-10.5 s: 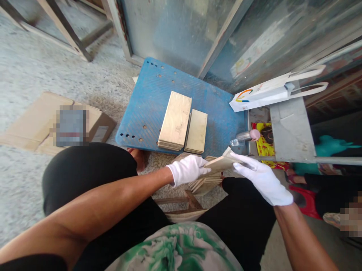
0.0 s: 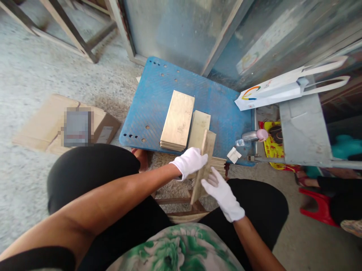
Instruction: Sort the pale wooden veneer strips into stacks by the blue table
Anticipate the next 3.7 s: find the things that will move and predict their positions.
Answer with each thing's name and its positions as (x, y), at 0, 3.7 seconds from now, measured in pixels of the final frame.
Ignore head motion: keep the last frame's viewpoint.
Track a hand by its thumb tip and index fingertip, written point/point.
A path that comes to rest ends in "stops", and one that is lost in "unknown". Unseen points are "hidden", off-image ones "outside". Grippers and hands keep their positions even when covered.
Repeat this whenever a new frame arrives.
pale wooden veneer strip: (203, 166) (178, 119)
left hand: (207, 155)/(202, 163) (194, 179)/(195, 178)
right hand: (208, 177)/(214, 163) (187, 143)/(208, 136)

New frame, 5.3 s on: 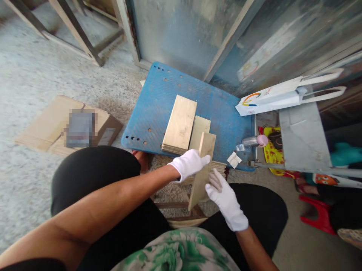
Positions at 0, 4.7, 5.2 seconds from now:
pale wooden veneer strip: (202, 170) (181, 121) (181, 121)
pale wooden veneer strip: (199, 131) hidden (212, 155)
left hand: (210, 158)/(205, 163) (200, 164)/(199, 163) (222, 150)/(209, 152)

